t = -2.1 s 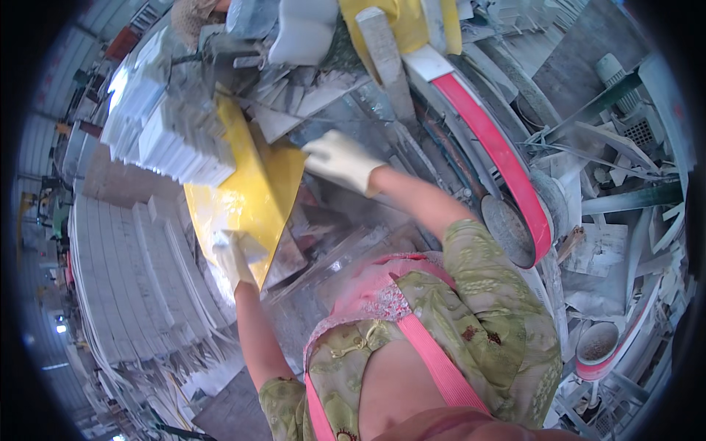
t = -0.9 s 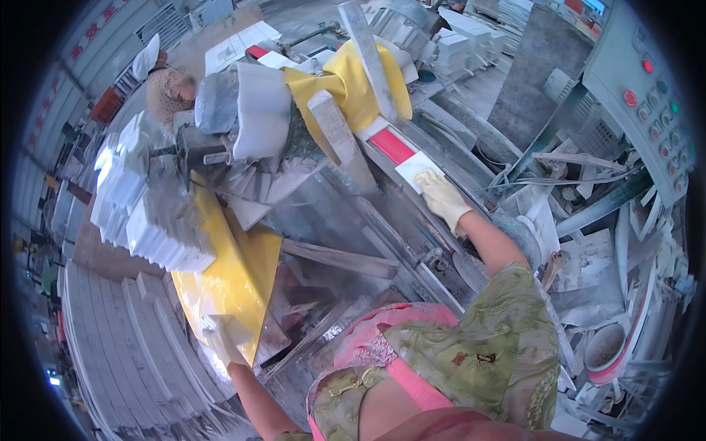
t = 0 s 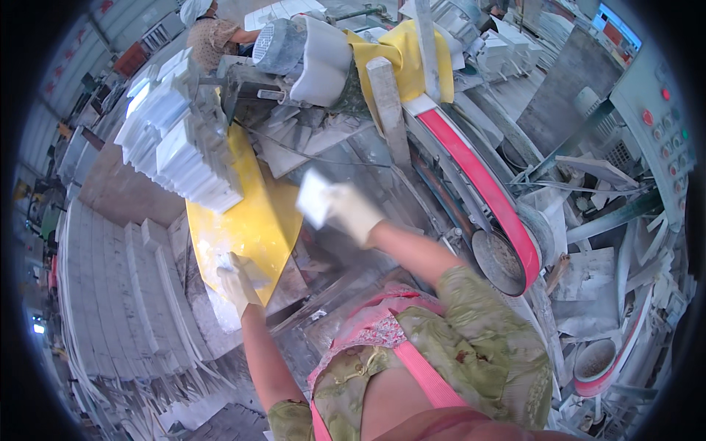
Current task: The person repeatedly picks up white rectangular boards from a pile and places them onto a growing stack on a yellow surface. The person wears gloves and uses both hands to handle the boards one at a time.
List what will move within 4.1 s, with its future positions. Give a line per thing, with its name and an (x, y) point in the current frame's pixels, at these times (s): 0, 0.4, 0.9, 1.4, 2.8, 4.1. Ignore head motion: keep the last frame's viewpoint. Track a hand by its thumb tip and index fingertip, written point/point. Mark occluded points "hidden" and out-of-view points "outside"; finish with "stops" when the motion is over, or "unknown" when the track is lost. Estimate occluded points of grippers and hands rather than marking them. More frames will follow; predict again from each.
small stack of white tiles: (238, 270) (229, 261) (237, 273) (237, 285) (237, 265) (239, 264)
white rectangular tile: (317, 198) (238, 262) hidden hidden hidden hidden
white rectangular tile: (419, 105) (419, 105) (419, 105) (413, 116) (379, 156) hidden
left hand: (231, 252)/(230, 263) (231, 250)/(229, 261) (232, 262)/(221, 263) (223, 275)/(209, 281) (236, 254)/(227, 261) (250, 256)/(239, 272)
right hand: (326, 211)/(322, 199) (242, 268)/(241, 261) (357, 161)/(352, 162) (408, 121)/(418, 103) (382, 159)/(376, 165) (330, 239)/(322, 230)

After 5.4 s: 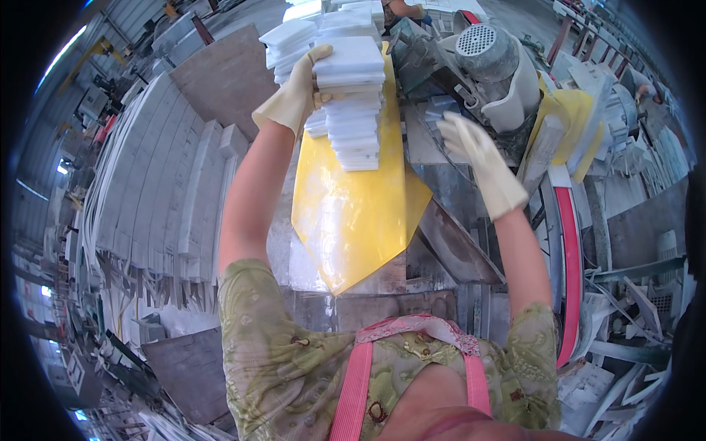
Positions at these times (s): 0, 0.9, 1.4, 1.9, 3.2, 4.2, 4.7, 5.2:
small stack of white tiles: (349, 64) (348, 66) (344, 75) (339, 65) (309, 36) stops
left hand: (328, 48)/(336, 70) (316, 54)/(314, 52) (320, 39)/(328, 46) (321, 43)/(310, 48) (410, 266)/(406, 262) (414, 259)/(404, 262) (414, 251)/(404, 251) (413, 249)/(403, 250)
right hand: (459, 123)/(444, 118) (365, 52)/(365, 56) (354, 65)/(361, 72) (363, 60)/(375, 53) (525, 295)/(526, 299) (529, 299)/(532, 303) (533, 287)/(535, 289) (539, 288)/(537, 287)

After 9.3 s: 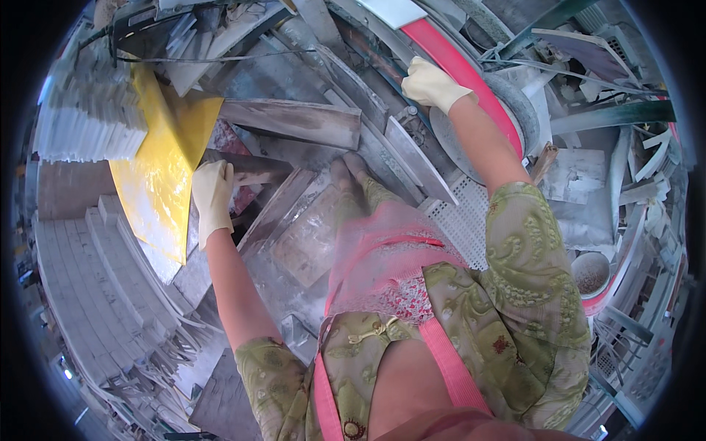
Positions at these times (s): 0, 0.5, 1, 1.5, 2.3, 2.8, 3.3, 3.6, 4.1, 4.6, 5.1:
right hand: (412, 91)/(416, 92) (411, 93)/(409, 91) (411, 95)/(406, 92) (402, 90)/(405, 91) (405, 92)/(406, 91) (409, 94)/(401, 89) (407, 93)/(401, 89) (409, 93)/(403, 90) (408, 92)/(402, 90) (411, 92)/(407, 90) (411, 91)/(409, 91)

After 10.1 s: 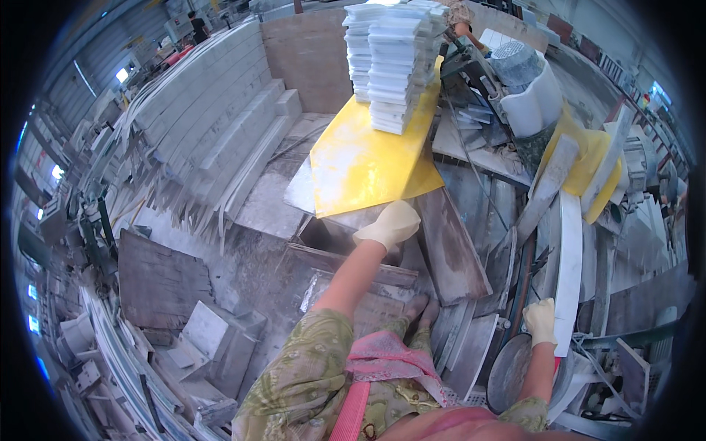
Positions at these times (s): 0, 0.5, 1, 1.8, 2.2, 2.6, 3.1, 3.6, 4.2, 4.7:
white rectangular tile: (563, 342) (563, 342) (563, 342) (558, 353) (552, 360) (554, 362) (559, 338) (566, 334) (438, 184) (355, 185)
left hand: (406, 227)/(403, 226) (406, 227)/(397, 226) (409, 225)/(399, 223) (411, 224)/(401, 221) (412, 223)/(404, 220) (411, 222)/(403, 219) (411, 222)/(402, 219) (417, 221)/(409, 220) (403, 218)/(395, 180) (358, 187)/(368, 186)
right hand: (527, 309)/(529, 314) (528, 310)/(528, 314) (525, 313)/(525, 314) (548, 344)/(570, 323) (524, 372)/(556, 343) (535, 360)/(559, 345) (536, 346)/(563, 324) (549, 336)/(570, 319) (425, 185)/(421, 194) (340, 200)/(358, 195)

